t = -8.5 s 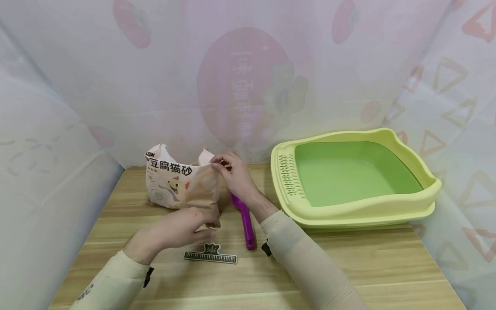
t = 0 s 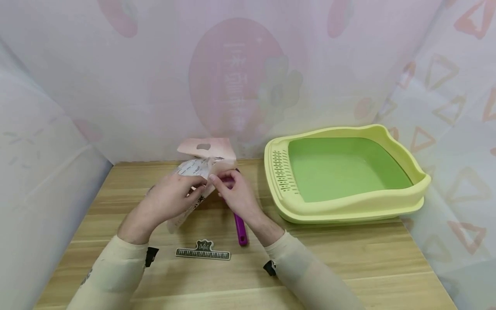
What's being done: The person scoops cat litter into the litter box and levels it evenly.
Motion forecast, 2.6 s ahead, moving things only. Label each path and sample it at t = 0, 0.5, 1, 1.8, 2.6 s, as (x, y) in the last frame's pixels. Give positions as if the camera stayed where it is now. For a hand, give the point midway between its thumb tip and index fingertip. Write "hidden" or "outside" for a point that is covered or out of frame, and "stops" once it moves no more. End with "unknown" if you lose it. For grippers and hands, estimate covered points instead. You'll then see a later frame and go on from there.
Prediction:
left hand: (201, 189) (196, 189) (197, 177) (187, 167) (200, 161)
right hand: (208, 177) (214, 174) (215, 179) (235, 181) (231, 159)

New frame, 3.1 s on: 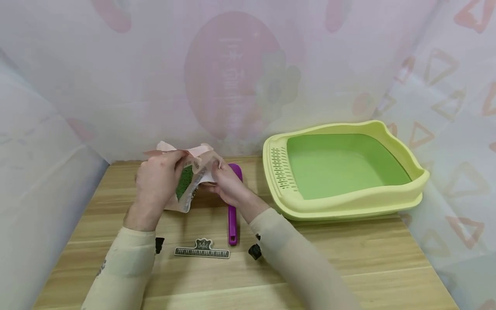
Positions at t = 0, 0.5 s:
right hand: (202, 154) (208, 166)

